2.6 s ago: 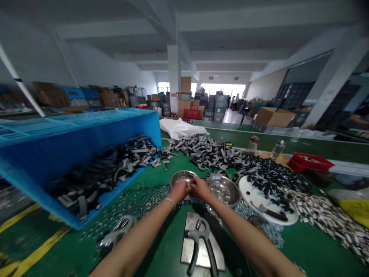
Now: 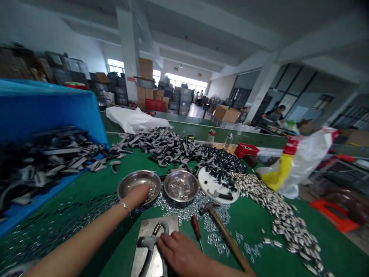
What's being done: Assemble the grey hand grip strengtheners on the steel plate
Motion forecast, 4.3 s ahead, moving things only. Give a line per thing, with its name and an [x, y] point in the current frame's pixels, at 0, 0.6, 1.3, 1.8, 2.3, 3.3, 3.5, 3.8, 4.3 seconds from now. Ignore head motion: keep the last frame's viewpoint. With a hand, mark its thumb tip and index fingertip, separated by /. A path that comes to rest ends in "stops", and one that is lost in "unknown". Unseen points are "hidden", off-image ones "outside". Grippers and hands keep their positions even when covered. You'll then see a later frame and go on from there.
grey and black hand grip strengthener: [155, 242] [150, 246] [152, 245] [151, 246] [160, 239] [163, 248] [163, 248] [160, 241] [160, 240]
claw hammer with wooden handle: [223, 230] [223, 230] [210, 221] [169, 247] [191, 236] [190, 243] [190, 243] [193, 241] [176, 225]
right hand: [163, 257]/[156, 241] [162, 252]/[153, 239] [215, 238]/[216, 232] [182, 248]/[185, 263] [198, 247]/[197, 262] [198, 251]/[202, 268] [198, 255]/[201, 269] [200, 250]/[203, 268] [186, 226]/[190, 233]

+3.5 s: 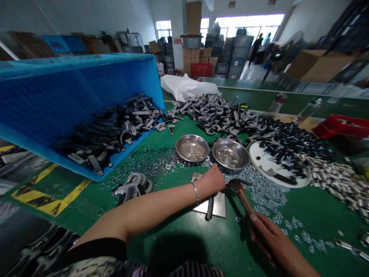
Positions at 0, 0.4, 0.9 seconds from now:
claw hammer with wooden handle: [247, 205] [247, 204] [233, 186]
left hand: [218, 182]/[218, 186] [209, 179]/[208, 175] [197, 200]/[199, 200]
right hand: [249, 216]/[250, 228] [251, 214]/[251, 228] [238, 191]/[240, 198]

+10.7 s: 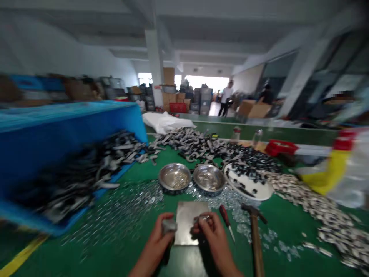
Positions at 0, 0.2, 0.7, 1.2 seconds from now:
grey grip handle half: [168, 227] [175, 227] [187, 257] [132, 235]
grip handle half with metal spring: [201, 224] [195, 230] [188, 234] hidden
left hand: [175, 229]/[175, 217] [176, 232]/[176, 217] [193, 273]/[195, 243] [139, 223]/[142, 229]
right hand: [199, 221]/[199, 219] [195, 224]/[197, 221] [187, 234]/[184, 232] [162, 202]/[165, 204]

